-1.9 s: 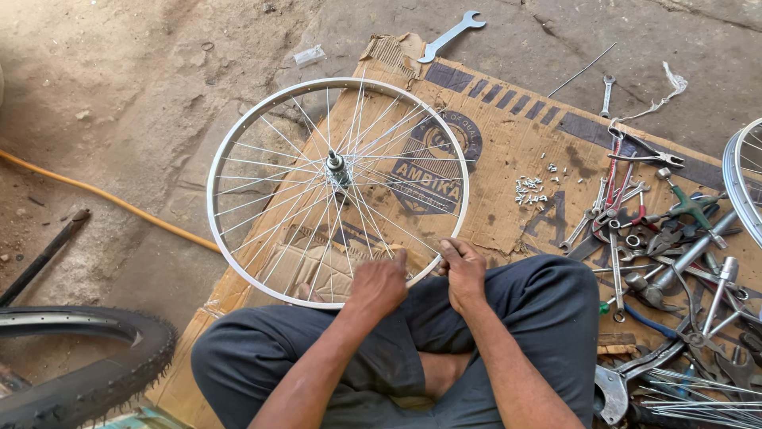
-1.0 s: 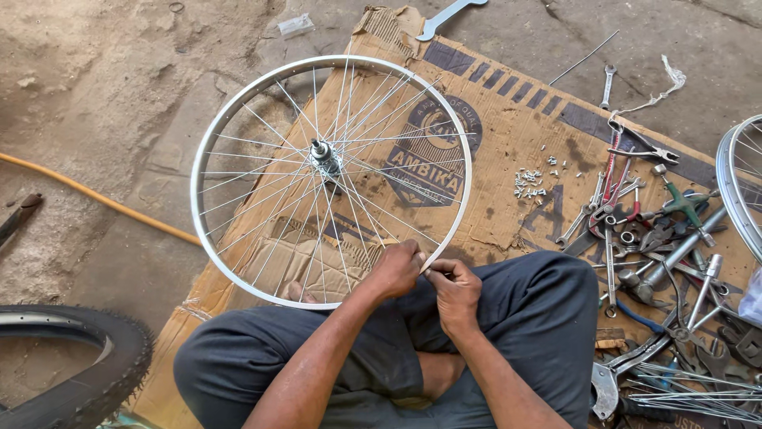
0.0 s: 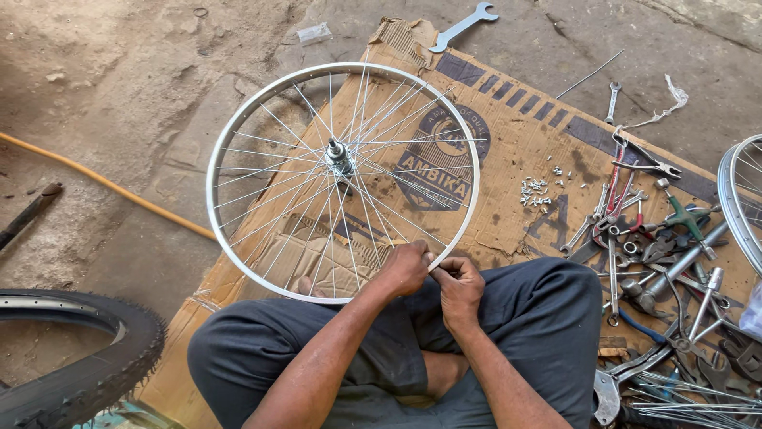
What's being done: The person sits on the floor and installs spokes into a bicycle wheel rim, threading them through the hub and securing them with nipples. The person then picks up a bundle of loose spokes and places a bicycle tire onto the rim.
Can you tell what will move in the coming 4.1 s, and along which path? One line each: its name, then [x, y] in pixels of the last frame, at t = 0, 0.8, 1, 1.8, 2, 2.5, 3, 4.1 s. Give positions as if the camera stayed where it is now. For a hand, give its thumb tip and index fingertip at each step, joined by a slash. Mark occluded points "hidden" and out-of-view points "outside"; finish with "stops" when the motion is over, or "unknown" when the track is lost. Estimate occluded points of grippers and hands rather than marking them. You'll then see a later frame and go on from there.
left hand: [431, 254]/[425, 257] [432, 255]/[424, 260] [431, 253]/[424, 258] [430, 259]/[420, 261] [429, 262]/[420, 262] [431, 264]/[426, 267] [431, 263]/[426, 264] [376, 287]/[375, 288]
right hand: [432, 266]/[439, 264] [436, 269]/[441, 265] [434, 267]/[439, 265] [430, 272]/[438, 270] [435, 274]/[437, 270] [435, 273]/[437, 271] [435, 274]/[436, 274] [396, 221]/[397, 214]

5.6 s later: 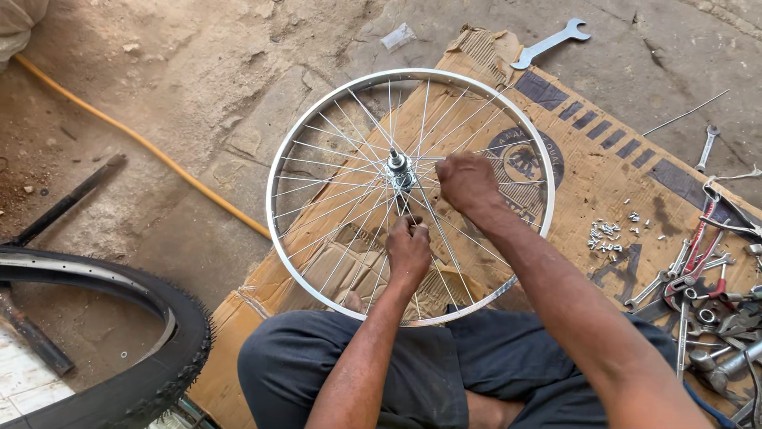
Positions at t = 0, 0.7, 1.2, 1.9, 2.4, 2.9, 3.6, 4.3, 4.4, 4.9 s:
left hand: [422, 225]/[420, 220] [430, 227]/[428, 222] [433, 224]/[441, 230] [451, 300]/[437, 293] [474, 271]/[467, 271] [475, 274]/[466, 280] [475, 274]/[469, 283] [473, 280]/[466, 277] [475, 280]/[468, 280] [489, 284]/[476, 287]
right hand: [448, 175]/[446, 175] [467, 203]/[478, 205] [448, 240]/[460, 255] [571, 272]/[567, 262] [494, 313]/[494, 305] [480, 307]/[485, 305] [478, 300]/[491, 295] stops

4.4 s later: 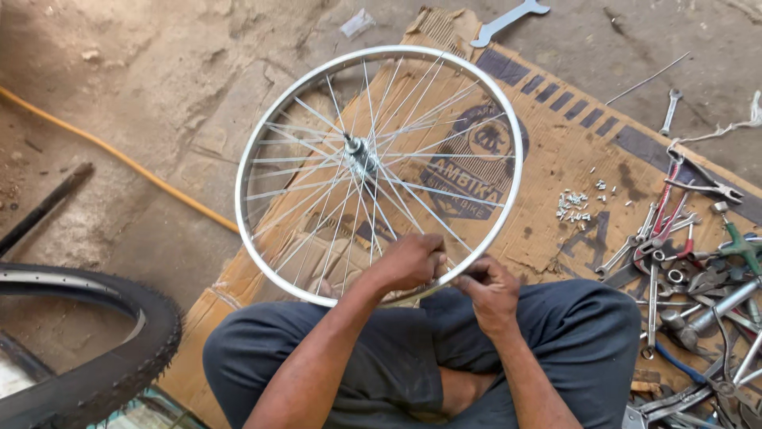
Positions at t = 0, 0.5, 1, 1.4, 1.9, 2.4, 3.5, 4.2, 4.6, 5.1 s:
left hand: [445, 253]/[440, 255] [460, 257]/[450, 262] [461, 259]/[453, 259] [459, 260]/[452, 262] [455, 259]/[451, 260] [451, 264]/[444, 267] [458, 254]/[455, 252] [459, 252]/[454, 256] [455, 254]/[453, 256] [460, 251]/[449, 259]

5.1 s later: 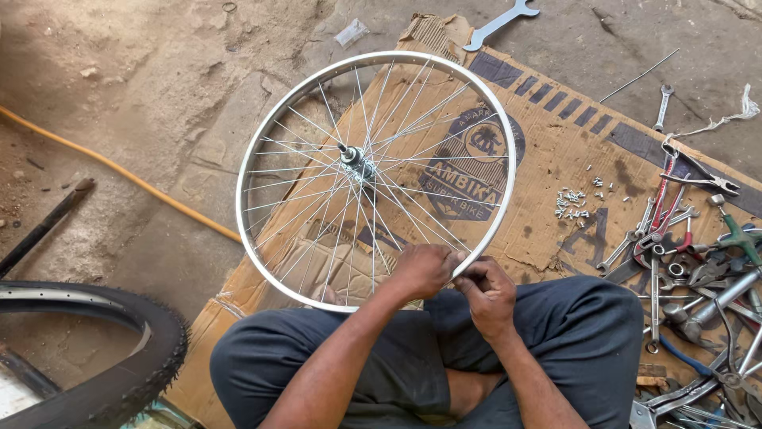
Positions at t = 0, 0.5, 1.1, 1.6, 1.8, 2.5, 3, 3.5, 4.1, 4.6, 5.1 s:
handful of small silver spoke nipples: [570, 201] [570, 201] [570, 201] [570, 201] [570, 201] [569, 194] hidden hidden [568, 230] hidden hidden
left hand: [459, 256]/[449, 265] [456, 260]/[449, 266] [425, 252]/[421, 249] [435, 271]/[434, 261] [442, 262]/[441, 264] [451, 250]/[446, 265] [451, 256]/[448, 269] [445, 250]/[447, 263] [445, 258]/[447, 270] [448, 252]/[448, 265] [446, 250]/[448, 263]
right hand: [459, 277]/[464, 272] [464, 276]/[467, 269] [441, 291]/[445, 288] [406, 320]/[403, 310] [442, 316]/[434, 309] [536, 196]/[582, 187] [538, 210]/[553, 196] [550, 204]/[551, 199] [584, 214]/[576, 215] [469, 270]/[469, 263] [450, 275]/[453, 271]

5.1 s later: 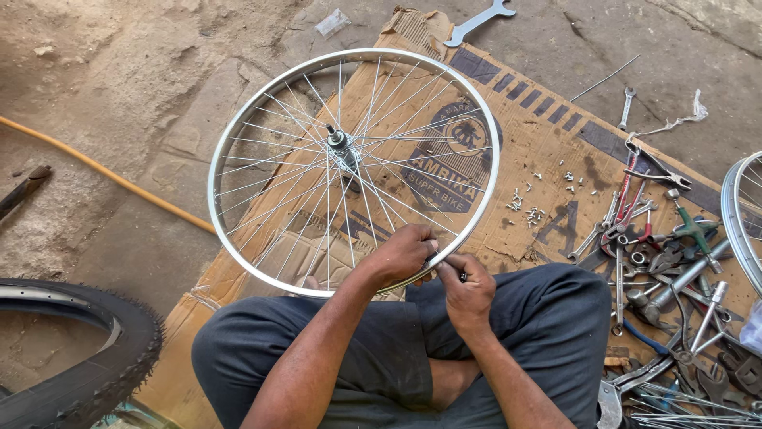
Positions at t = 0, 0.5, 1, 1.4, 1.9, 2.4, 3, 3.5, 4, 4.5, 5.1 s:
silver spoked bicycle wheel: [352, 170] [357, 170] [359, 169] [359, 166] [359, 168] [361, 170] [357, 170] [349, 168] [381, 178] [375, 179] [369, 173]
left hand: [436, 239]/[437, 252] [439, 246]/[441, 256] [438, 243]/[428, 257] [438, 247]/[437, 252] [440, 245]/[431, 255] [442, 241]/[428, 253] [405, 216]/[404, 212] [417, 229]/[397, 204] [404, 257]/[399, 237] [407, 255]/[396, 238] [408, 253]/[393, 234]
right hand: [439, 264]/[441, 260] [441, 263]/[446, 255] [439, 266]/[441, 255] [440, 265]/[442, 256] [441, 265]/[441, 252] [443, 264]/[444, 254] [477, 231]/[458, 239] [438, 251]/[438, 257] [405, 344]/[410, 348] [394, 183]/[417, 147] [400, 158]/[405, 157]

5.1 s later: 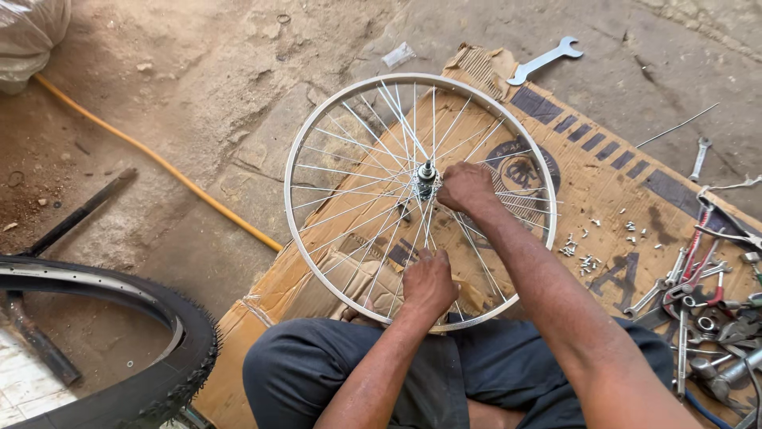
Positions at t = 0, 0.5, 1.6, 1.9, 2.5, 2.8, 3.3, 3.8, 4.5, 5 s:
silver spoked bicycle wheel: [421, 200] [437, 217] [451, 224] [451, 226] [449, 225] [445, 225] [447, 223] [450, 216] [477, 247] [462, 238]
left hand: [454, 285]/[440, 263] [449, 265]/[443, 257] [475, 247]/[471, 252] [468, 246]/[468, 256] [456, 252]/[452, 243] [474, 260]/[467, 252] [465, 248]/[468, 256] [478, 294]/[468, 297] [508, 369]/[498, 365] [499, 347]/[492, 348]
right hand: [454, 189]/[458, 188] [471, 221]/[475, 219] [519, 280]/[532, 281] [502, 276]/[506, 281] [496, 269]/[508, 283] [490, 284]/[493, 289] [512, 282]/[510, 280] [552, 273]/[548, 259] [510, 289]/[508, 296] [487, 310]/[490, 309]

